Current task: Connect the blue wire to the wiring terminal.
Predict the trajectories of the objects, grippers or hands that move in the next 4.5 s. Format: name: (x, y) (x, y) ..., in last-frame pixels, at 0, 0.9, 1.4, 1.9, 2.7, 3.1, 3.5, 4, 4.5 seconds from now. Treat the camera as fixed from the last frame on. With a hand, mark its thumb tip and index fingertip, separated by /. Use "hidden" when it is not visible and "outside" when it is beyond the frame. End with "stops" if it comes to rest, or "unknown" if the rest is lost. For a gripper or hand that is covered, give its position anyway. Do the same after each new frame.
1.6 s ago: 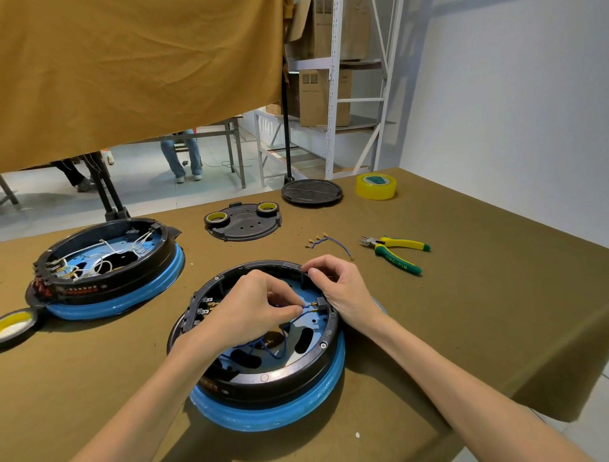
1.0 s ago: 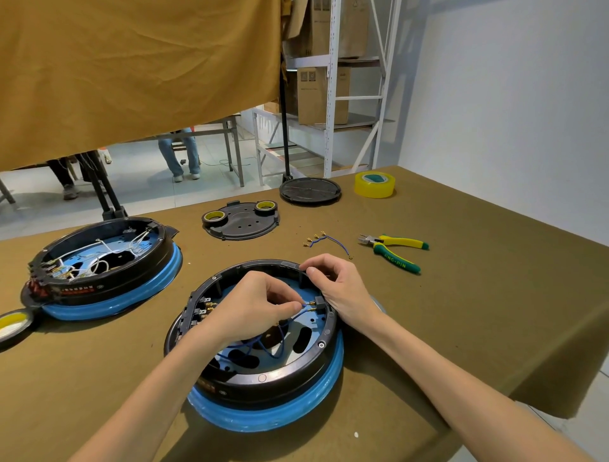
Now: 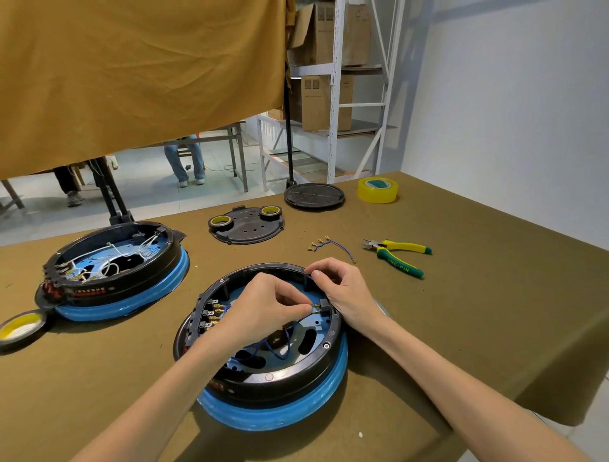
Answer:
round black and blue appliance housing: (265, 346) (267, 343) (266, 344) (265, 346) (287, 341) stops
blue wire with several brass terminals: (332, 241) (328, 243) (321, 210) (336, 209) (286, 223) (253, 244) (261, 243) (276, 265) (285, 262)
left hand: (312, 304)/(313, 305) (273, 280)/(268, 256) (273, 282)/(268, 258) (269, 279)/(265, 256) (233, 275)/(249, 263) (232, 267)/(232, 244) (224, 251)/(250, 261) (270, 277)/(270, 269) (263, 276)/(273, 259)
right hand: (316, 272)/(306, 271) (354, 247)/(355, 247) (342, 231)/(339, 235) (353, 227)/(347, 232) (311, 241)/(307, 247) (290, 253)/(287, 260) (298, 257)/(297, 263) (281, 243)/(277, 261) (293, 251)/(278, 257)

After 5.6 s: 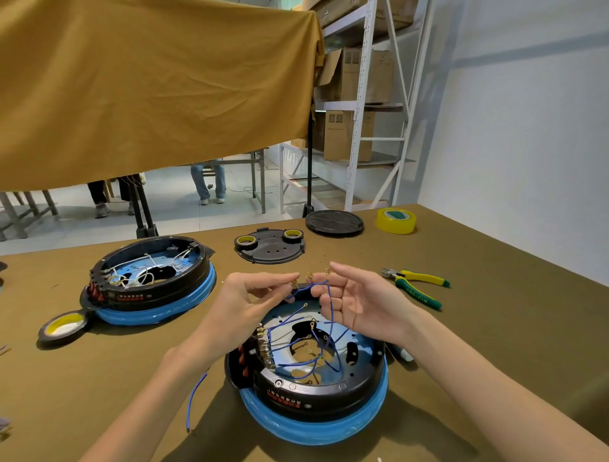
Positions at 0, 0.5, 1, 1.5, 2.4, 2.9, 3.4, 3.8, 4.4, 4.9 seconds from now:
round black and blue appliance housing: (309, 361) (309, 361) (315, 359) (327, 351) (327, 352) (326, 353) (328, 353) (329, 353) (333, 353) (334, 352)
blue wire with several brass terminals: (322, 284) (316, 284) (322, 278) (331, 272) (300, 312) (293, 323) (294, 326) (294, 326) stops
left hand: (286, 288)/(298, 271) (268, 273)/(279, 267) (265, 300)/(276, 283) (280, 285)/(290, 274) (265, 290)/(271, 284) (268, 298)/(271, 302) (269, 302)/(286, 309) (271, 304)/(283, 303) (275, 303)/(289, 303) (272, 304)/(280, 308)
right hand: (324, 272)/(308, 280) (308, 303)/(308, 268) (309, 300)/(305, 276) (326, 275)/(317, 266) (304, 301)/(300, 305) (288, 307)/(287, 310) (286, 305)/(287, 310) (286, 305)/(288, 310) (291, 301)/(290, 300) (293, 314)/(291, 313)

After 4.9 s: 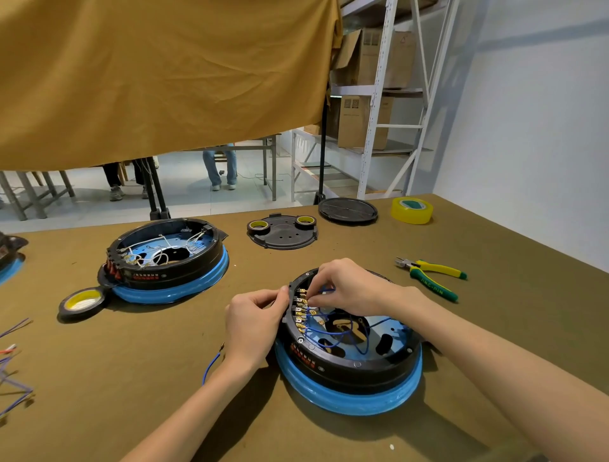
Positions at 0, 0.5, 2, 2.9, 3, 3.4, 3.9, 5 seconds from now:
left hand: (286, 288)/(294, 293) (283, 289)/(293, 294) (285, 300)/(294, 290) stops
right hand: (307, 299)/(304, 298) (306, 298)/(304, 298) (302, 300)/(302, 305) (309, 291)/(309, 295) (309, 291)/(308, 293) (311, 286)/(308, 284) (311, 311)/(309, 313) (312, 306)/(310, 307)

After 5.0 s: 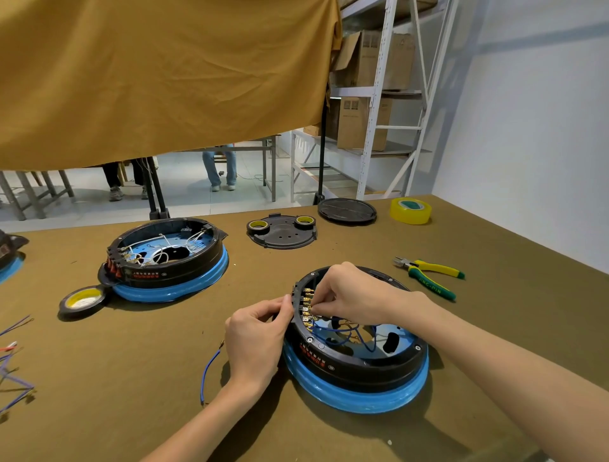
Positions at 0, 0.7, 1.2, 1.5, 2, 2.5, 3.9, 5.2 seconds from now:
left hand: (287, 301)/(290, 298) (286, 302)/(290, 299) (286, 303)/(291, 300) (287, 303)/(291, 300) (288, 303)/(291, 299) (293, 303)/(306, 299) (291, 304)/(292, 293) (297, 306)/(295, 298)
right hand: (311, 304)/(310, 305) (313, 304)/(312, 308) (312, 305)/(311, 309) (310, 305)/(308, 309) (313, 304)/(310, 305) (313, 300)/(318, 310) (311, 317)/(306, 308) (319, 315)/(312, 311)

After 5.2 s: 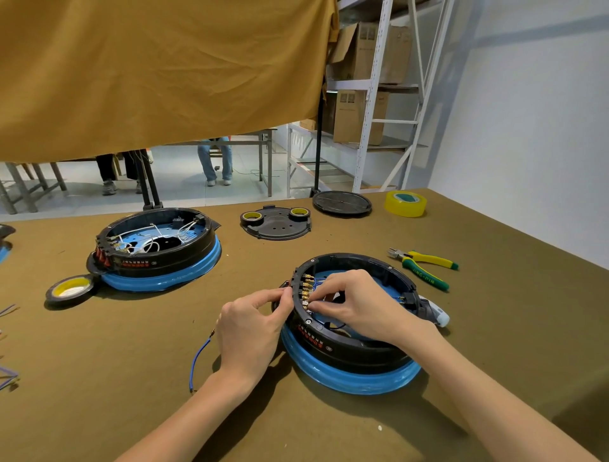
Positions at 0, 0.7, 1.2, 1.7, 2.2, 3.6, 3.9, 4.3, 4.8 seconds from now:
blue wire with several brass terminals: (315, 296) (314, 296) (314, 298) (314, 296) (317, 295) (324, 286) stops
left hand: (289, 293)/(287, 286) (290, 294)/(290, 285) (292, 302)/(288, 286) (292, 303)/(289, 285) (292, 300)/(289, 283) (317, 293)/(291, 258) (318, 292)/(293, 253) (320, 294)/(288, 253) (315, 290)/(283, 253)
right hand: (310, 302)/(304, 299) (309, 303)/(302, 298) (306, 302)/(303, 298) (305, 302)/(302, 301) (312, 299)/(304, 292) (323, 287)/(314, 280) (317, 287)/(312, 287) stops

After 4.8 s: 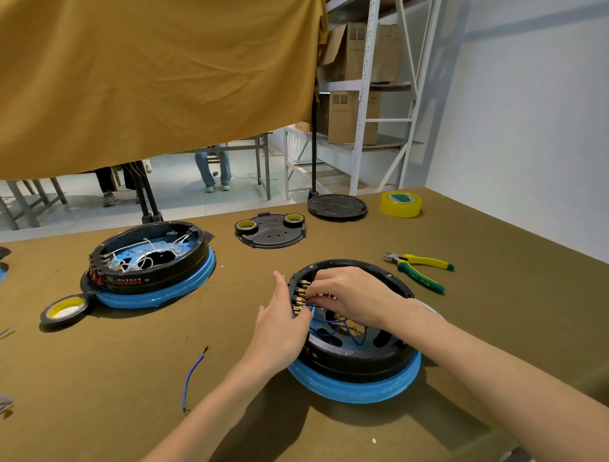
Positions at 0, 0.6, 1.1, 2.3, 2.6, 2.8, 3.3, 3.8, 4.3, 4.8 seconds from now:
round black and blue appliance housing: (354, 331) (352, 331) (349, 331) (346, 328) (339, 328) (329, 330) (324, 336) stops
blue wire with several brass terminals: (312, 303) (317, 289) (313, 288) (308, 298) (308, 298) (308, 298) hidden hidden hidden hidden
short blue wire: (189, 375) (189, 375) (189, 375) (196, 368) (198, 366) (211, 348) (286, 285) (323, 274) (330, 272) (326, 277)
left hand: (307, 301)/(274, 264) (314, 295)/(290, 265) (314, 288)/(294, 265) (221, 342)/(204, 332) (206, 356)/(201, 362) (216, 340)/(214, 354) (274, 266)/(275, 259) (315, 267)/(319, 258) (311, 259)/(312, 251) (325, 265)/(330, 266)
right hand: (308, 297)/(304, 295) (323, 282)/(318, 281) (313, 282)/(311, 284) (354, 263)/(351, 288) (347, 268)/(346, 293) (333, 277)/(339, 300) (294, 282)/(288, 287) (332, 284)/(330, 286) (338, 295)/(335, 292) (372, 253)/(364, 253)

